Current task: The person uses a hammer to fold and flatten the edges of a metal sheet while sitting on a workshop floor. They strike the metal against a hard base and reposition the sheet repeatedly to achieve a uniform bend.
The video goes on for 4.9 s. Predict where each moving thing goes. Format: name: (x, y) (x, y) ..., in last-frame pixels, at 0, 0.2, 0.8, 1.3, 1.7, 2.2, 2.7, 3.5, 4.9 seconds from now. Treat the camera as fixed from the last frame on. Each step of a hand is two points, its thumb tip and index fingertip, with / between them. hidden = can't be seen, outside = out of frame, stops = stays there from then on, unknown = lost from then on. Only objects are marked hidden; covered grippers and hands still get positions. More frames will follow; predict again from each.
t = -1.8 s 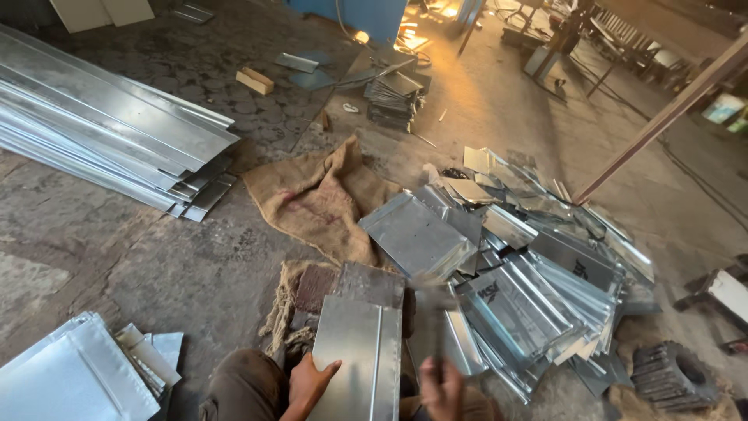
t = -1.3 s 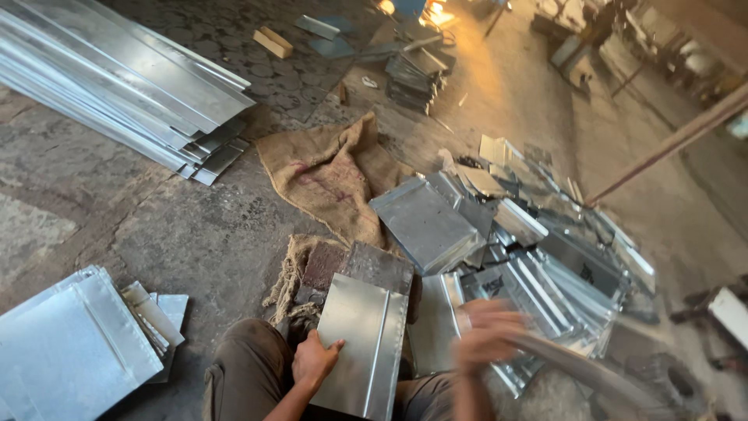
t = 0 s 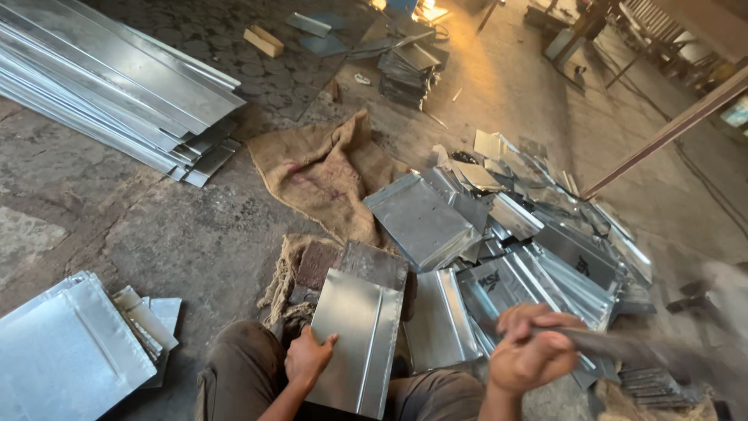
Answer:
small metal sheet with folded edge: (355, 344) (356, 346) (354, 340) (353, 332) (354, 329) (354, 333) (353, 333) (353, 334) (351, 271)
hammer: (619, 349) (528, 359) (580, 370) (474, 303) (411, 315) (445, 303) (461, 290) (407, 311) (536, 314)
left hand: (336, 334)/(312, 333) (336, 335)/(312, 337) (339, 330)/(314, 332) (336, 322)/(313, 325) (336, 322)/(314, 326) (335, 325)/(312, 329) (335, 324)/(311, 326) (333, 323)/(310, 327) (347, 275)/(318, 281)
right hand: (556, 345)/(536, 328) (446, 330)/(441, 328) (522, 351)/(507, 325) (461, 330)/(446, 342) (401, 330)/(403, 341) (423, 330)/(419, 326) (444, 333)/(434, 317) (406, 329)/(407, 324) (498, 345)/(486, 330)

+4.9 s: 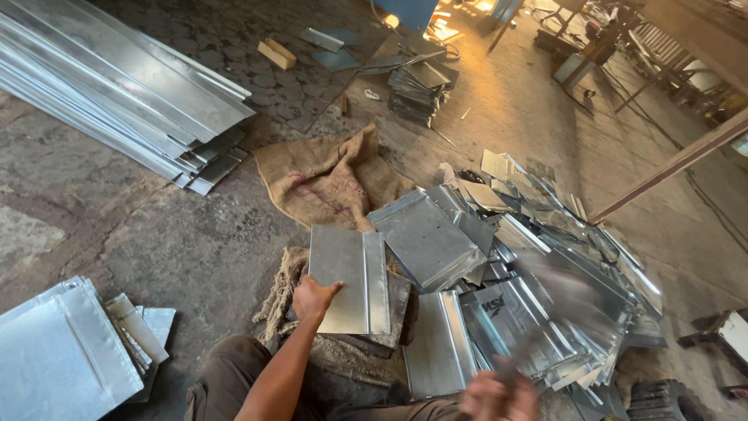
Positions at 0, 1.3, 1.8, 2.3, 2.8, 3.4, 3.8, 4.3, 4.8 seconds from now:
small metal sheet with folded edge: (349, 281) (349, 264) (348, 259) (347, 257) (346, 254) (346, 258) (345, 260) (347, 263) (346, 267)
hammer: (538, 333) (382, 329) (549, 358) (518, 322) (425, 324) (407, 317) (392, 334) (495, 327) (389, 331)
left hand: (345, 284)/(316, 290) (343, 265)/(315, 272) (341, 260)/(314, 269) (341, 258)/(311, 268) (337, 256)/(311, 266) (338, 258)/(310, 268) (337, 258)/(310, 269) (339, 264)/(313, 276) (341, 267)/(312, 277)
right hand: (498, 364)/(486, 347) (385, 353)/(391, 358) (472, 356)/(465, 340) (473, 363)/(459, 362) (424, 359)/(414, 365) (407, 358)/(399, 365) (392, 370)/(391, 384) (473, 360)/(458, 344) (390, 358)/(389, 376)

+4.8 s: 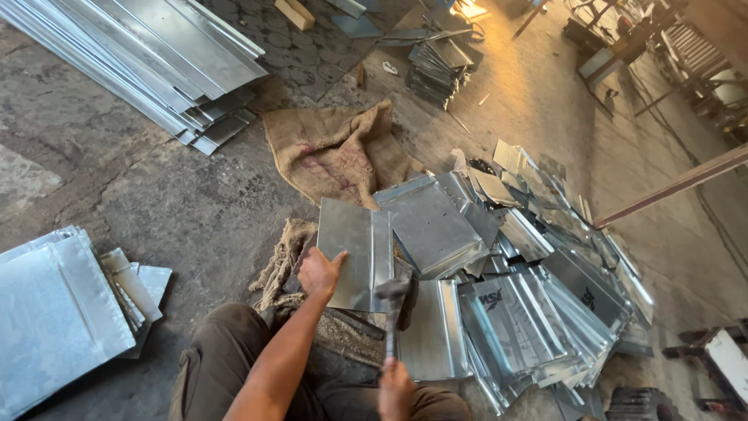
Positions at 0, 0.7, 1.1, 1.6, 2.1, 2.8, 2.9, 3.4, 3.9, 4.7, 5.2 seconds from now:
small metal sheet with folded edge: (354, 255) (356, 254) (359, 256) (379, 310) (364, 313) (343, 348) (340, 350) (346, 345) (350, 341) (344, 344) (344, 344)
hammer: (392, 324) (400, 323) (437, 345) (480, 375) (458, 359) (404, 335) (395, 339) (398, 329) (500, 332) (426, 312) (438, 299)
left hand: (349, 255)/(318, 262) (347, 253)/(319, 259) (344, 250)/(323, 259) (338, 302)/(354, 291) (306, 297)/(296, 298) (321, 355)/(310, 344) (320, 355)/(310, 347) (335, 348)/(314, 333) (336, 341)/(313, 330) stops
right hand: (390, 351)/(386, 369) (390, 360)/(397, 363) (434, 352)/(422, 364) (475, 381)/(450, 385) (447, 372)/(433, 383) (403, 364)/(401, 364) (394, 366)/(396, 357) (393, 351)/(390, 358) (463, 341)/(454, 341) (412, 326)/(413, 333) (423, 329)/(418, 325)

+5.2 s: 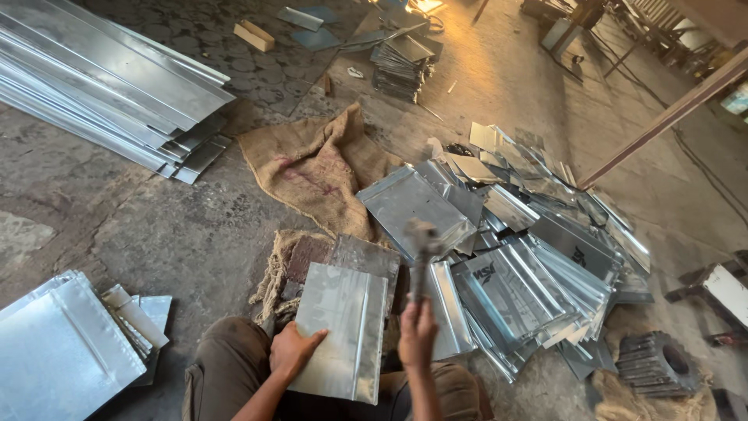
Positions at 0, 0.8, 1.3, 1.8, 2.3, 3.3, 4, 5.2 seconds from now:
small metal sheet with folded edge: (339, 332) (339, 330) (338, 340) (337, 336) (338, 336) (334, 260) (335, 259) (332, 244)
hammer: (420, 275) (415, 292) (406, 312) (404, 314) (401, 315) (411, 306) (401, 308) (411, 286)
left hand: (325, 331)/(304, 328) (326, 331)/(303, 329) (324, 330)/(297, 329) (322, 326)/(297, 329) (321, 326)/(295, 329) (330, 267)/(302, 274) (329, 260)/(297, 268) (325, 250)/(297, 263)
right hand: (409, 304)/(405, 303) (411, 332)/(429, 306) (404, 338)/(416, 317) (402, 338)/(411, 317) (401, 342)/(407, 320) (412, 349)/(424, 324) (403, 332)/(412, 310) (407, 326)/(418, 305)

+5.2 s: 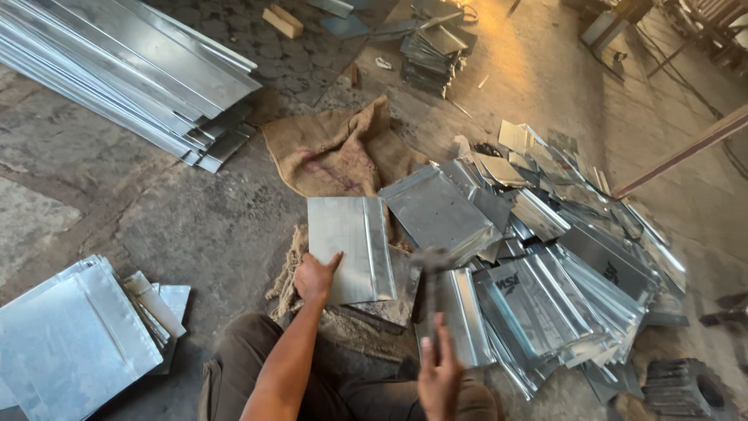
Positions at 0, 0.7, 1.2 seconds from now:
hammer: (431, 299) (416, 322) (400, 328)
right hand: (427, 341)/(439, 319) (405, 355)/(416, 332) (396, 364)/(407, 339)

